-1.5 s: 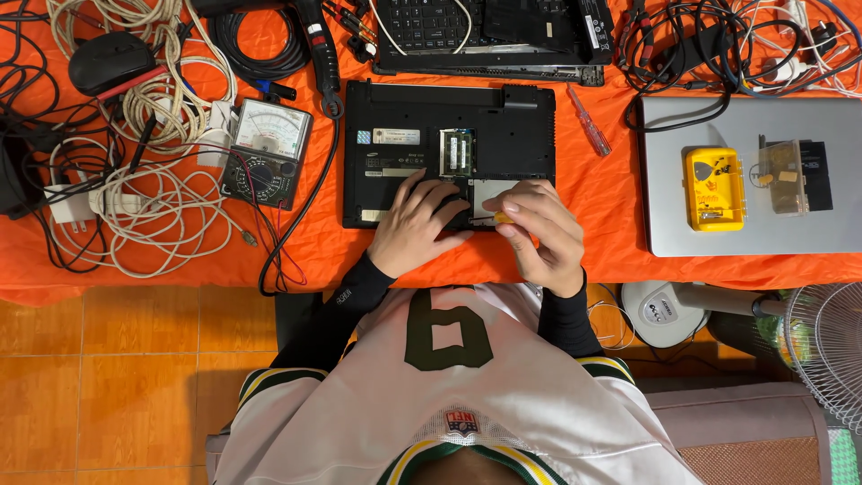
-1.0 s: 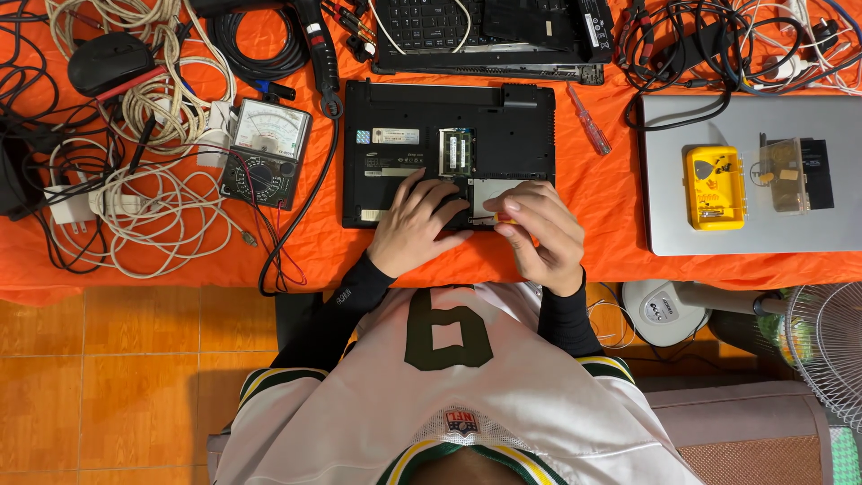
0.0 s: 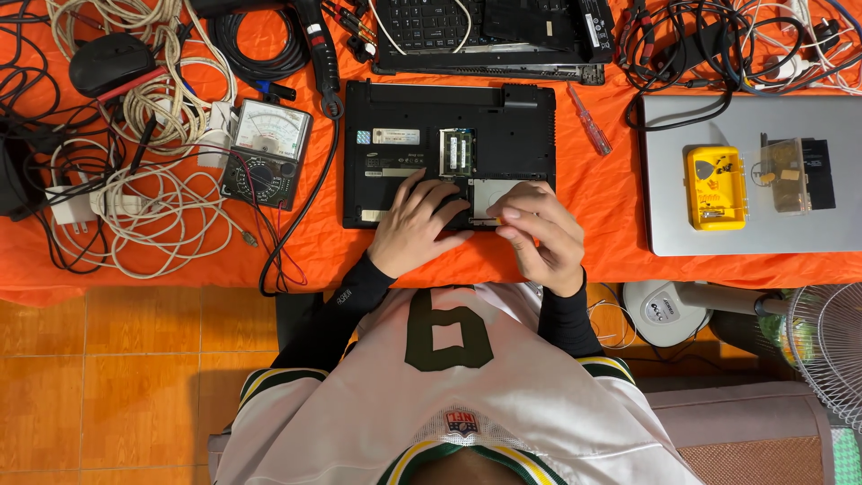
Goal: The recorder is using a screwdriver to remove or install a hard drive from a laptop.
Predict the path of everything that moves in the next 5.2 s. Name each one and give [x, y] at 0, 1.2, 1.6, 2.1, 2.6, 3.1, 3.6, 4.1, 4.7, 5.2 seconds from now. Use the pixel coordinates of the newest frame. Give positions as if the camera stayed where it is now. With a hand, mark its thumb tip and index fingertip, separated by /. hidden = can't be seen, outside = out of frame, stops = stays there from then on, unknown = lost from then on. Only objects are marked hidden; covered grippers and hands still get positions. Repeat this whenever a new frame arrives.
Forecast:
yellow and red handled screwdriver: [501, 220] [500, 218] [499, 221] [500, 223] [503, 206] [506, 205] [506, 197] [504, 203] [507, 206] [511, 211]
left hand: [469, 237]/[460, 205] [469, 237]/[462, 205] [469, 237]/[461, 205] [469, 237]/[461, 205] [470, 231]/[455, 175] [469, 229]/[451, 175] [472, 229]/[454, 171] [477, 235]/[460, 178] stops
right hand: [495, 231]/[503, 210] [498, 224]/[500, 202] [488, 232]/[498, 213] [487, 236]/[495, 220] [494, 215]/[504, 187] [499, 212]/[515, 182] [495, 208]/[509, 182] [497, 209]/[508, 189] [502, 215]/[508, 193] [507, 216]/[511, 195]

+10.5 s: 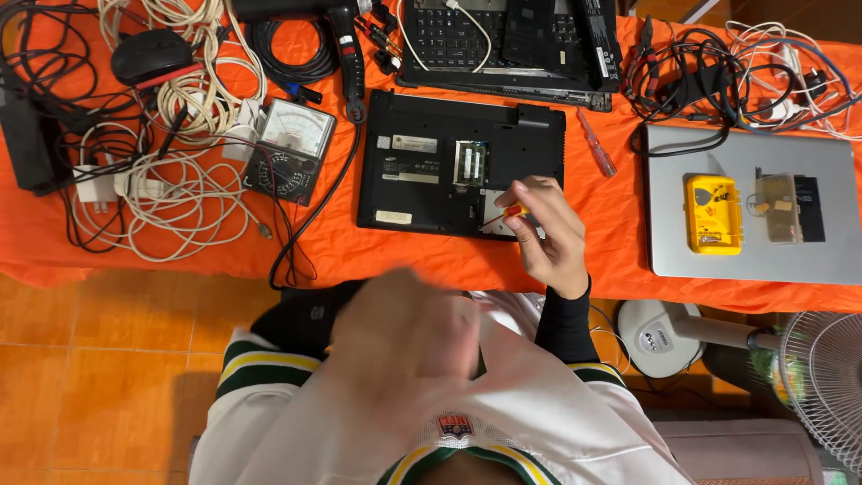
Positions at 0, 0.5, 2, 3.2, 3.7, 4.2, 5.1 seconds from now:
left hand: [448, 289]/[450, 241] [423, 423]/[385, 357] [380, 164]/[380, 147] [383, 164]/[377, 143] [380, 161]/[374, 143] stops
right hand: [503, 215]/[513, 183] [507, 205]/[519, 170] [505, 223]/[516, 194] [503, 221]/[516, 193] [500, 225]/[514, 202] stops

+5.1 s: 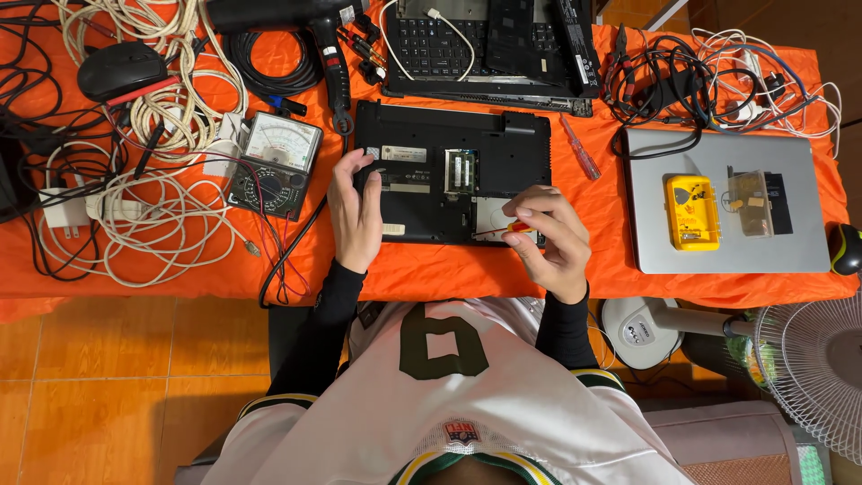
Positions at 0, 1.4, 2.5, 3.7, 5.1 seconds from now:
yellow and red handled screwdriver: [512, 228] [511, 224] [521, 211] [655, 199] [783, 272]
right hand: [501, 236]/[518, 210] [498, 232]/[513, 204] [520, 214]/[529, 187] [719, 205]/[749, 205] [819, 287]/[855, 295]

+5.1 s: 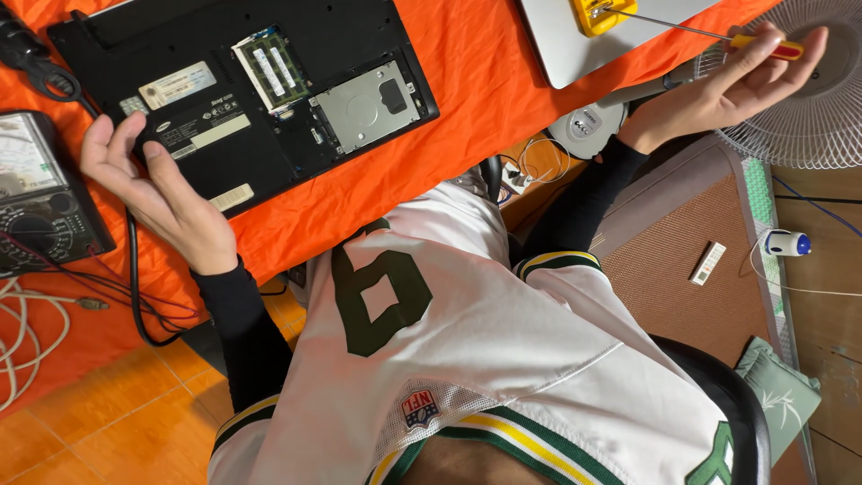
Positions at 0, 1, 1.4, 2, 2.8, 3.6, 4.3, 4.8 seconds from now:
yellow and red handled screwdriver: [727, 39] outside outside outside outside outside outside outside
right hand: [770, 48]/[813, 42] outside outside outside outside outside outside outside

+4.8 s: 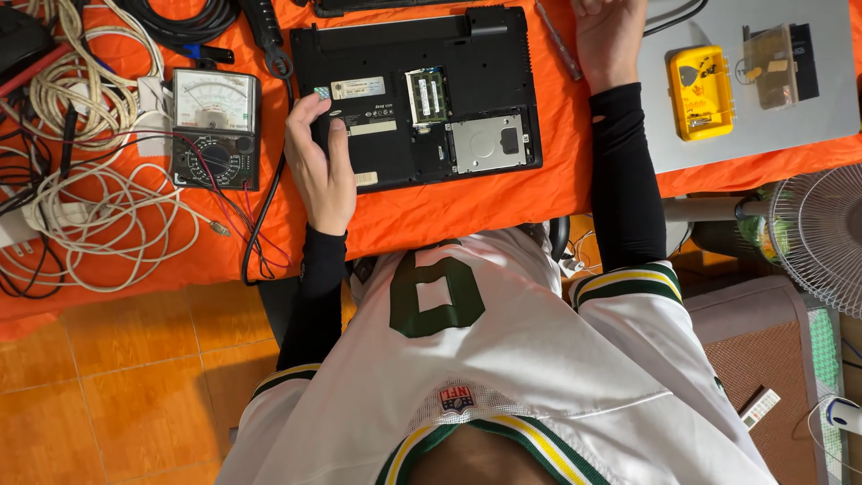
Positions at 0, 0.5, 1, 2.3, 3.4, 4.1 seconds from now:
left hand: [336, 124]/[319, 99] [336, 126]/[318, 104] [355, 130]/[335, 109] [428, 102]/[415, 94] [447, 141]/[417, 91] [453, 165]/[423, 89]
right hand: outside/[616, 2] outside outside outside [567, 19]/[562, 15] [569, 85]/[568, 71]

